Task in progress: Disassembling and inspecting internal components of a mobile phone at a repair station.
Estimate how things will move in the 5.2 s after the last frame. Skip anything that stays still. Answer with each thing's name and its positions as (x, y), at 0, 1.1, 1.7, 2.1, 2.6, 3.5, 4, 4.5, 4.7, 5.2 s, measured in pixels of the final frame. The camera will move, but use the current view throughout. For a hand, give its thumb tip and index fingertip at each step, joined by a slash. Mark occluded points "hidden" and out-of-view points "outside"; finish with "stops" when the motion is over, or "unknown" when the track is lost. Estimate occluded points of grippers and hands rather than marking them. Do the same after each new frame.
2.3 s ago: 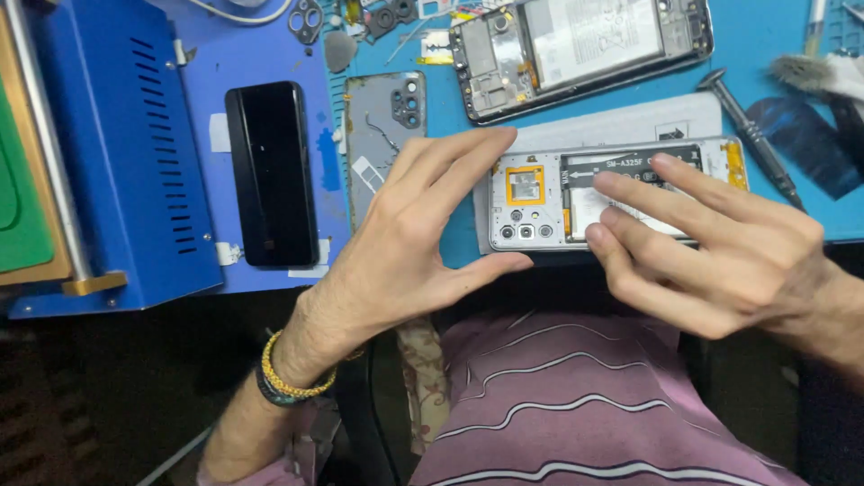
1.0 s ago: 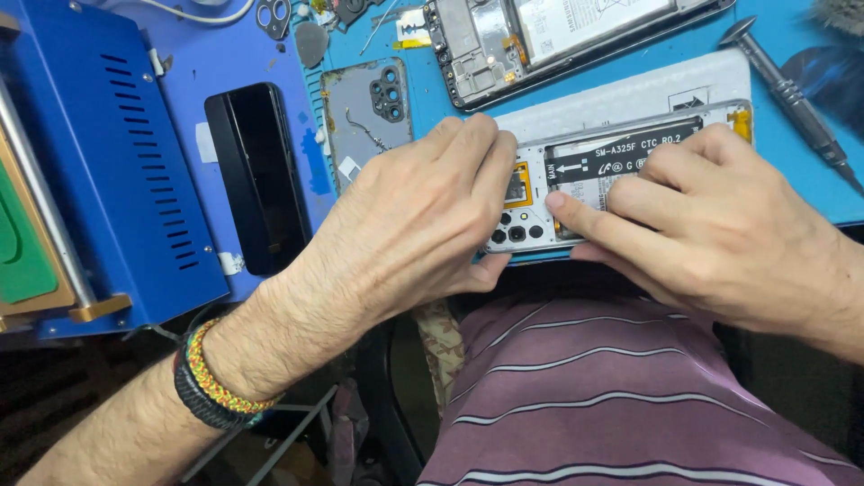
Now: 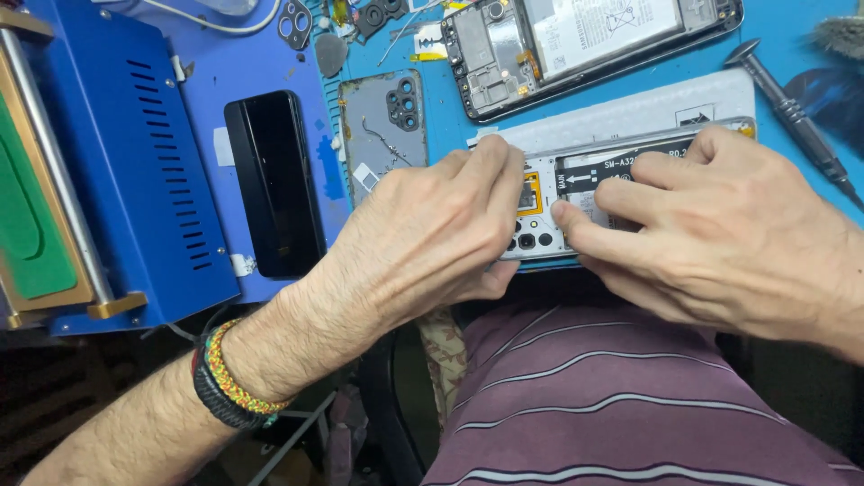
silver Samsung phone without back cover: (622, 192) (628, 193) (626, 191) (625, 203) (618, 178) (652, 189) (669, 142) (669, 132) (657, 111) (700, 190)
left hand: (500, 236)/(489, 188) (567, 205)/(540, 173) (551, 268)/(543, 146) (537, 257)/(556, 153) (551, 205)/(536, 171) (621, 204)/(626, 185) (602, 124)/(605, 68) (623, 86)/(645, 34) outside outside
right hand: (592, 258)/(570, 210) (580, 263)/(614, 234) (577, 256)/(576, 207) (642, 169)/(640, 106) (638, 186)/(638, 141) (637, 216)/(648, 162) (670, 135)/(681, 78) (688, 110)/(683, 80) (740, 23)/(764, 2) (697, 5)/(626, 63)

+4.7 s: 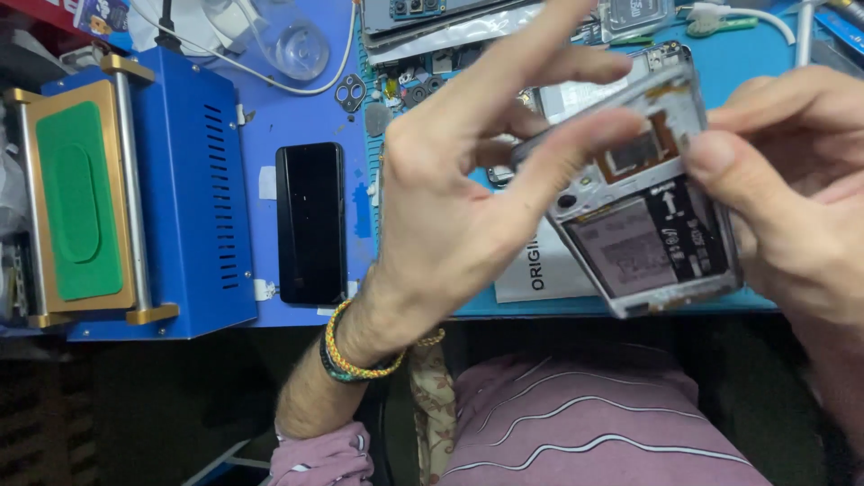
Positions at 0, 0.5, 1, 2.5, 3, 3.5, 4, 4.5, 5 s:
silver Samsung phone without back cover: (637, 196) (669, 256) (653, 245) (637, 189) (600, 211) (606, 219) (611, 220) (622, 209) (607, 109)
left hand: (606, 122)/(594, 34) (530, 109)/(563, 86) (530, 107)/(567, 91) (574, 175)/(575, 120) (574, 215)/(578, 192) (589, 222)/(589, 214) (505, 212)/(587, 193) (513, 202)/(586, 160) (515, 158)/(531, 102)
right hand: (694, 142)/(710, 130) (665, 126)/(615, 158) (666, 138)/(615, 151) (742, 110)/(756, 91) (711, 162)/(703, 131) (737, 177)/(719, 173) (740, 186)/(694, 184) (768, 138)/(725, 118) (646, 175)/(666, 125)

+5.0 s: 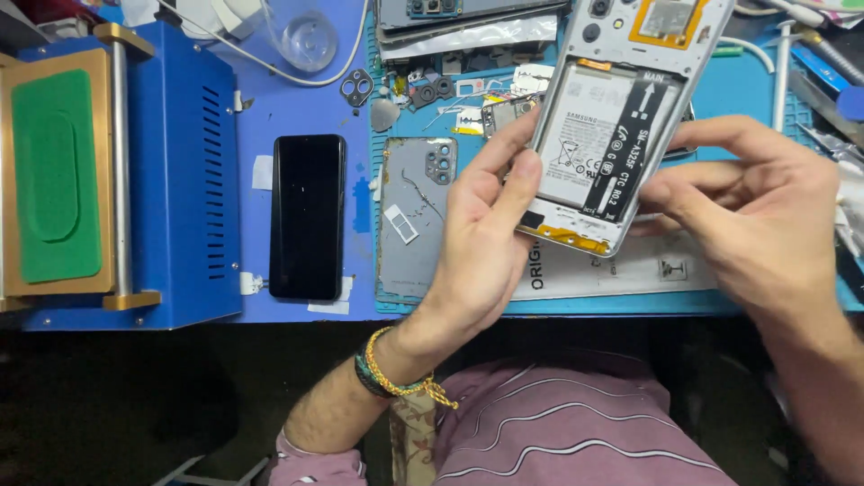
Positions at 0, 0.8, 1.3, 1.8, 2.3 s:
silver Samsung phone without back cover: (618, 119) (665, 110) (727, 123) (619, 150) (634, 128)
left hand: (533, 157)/(547, 107) (571, 221)/(591, 198) (584, 247)/(620, 227) (471, 292)/(466, 258) (504, 118)/(503, 38)
right hand: (648, 183)/(667, 139) (706, 157)/(652, 118) (766, 222)/(606, 98) (586, 204)/(615, 87) (611, 168)/(642, 47)

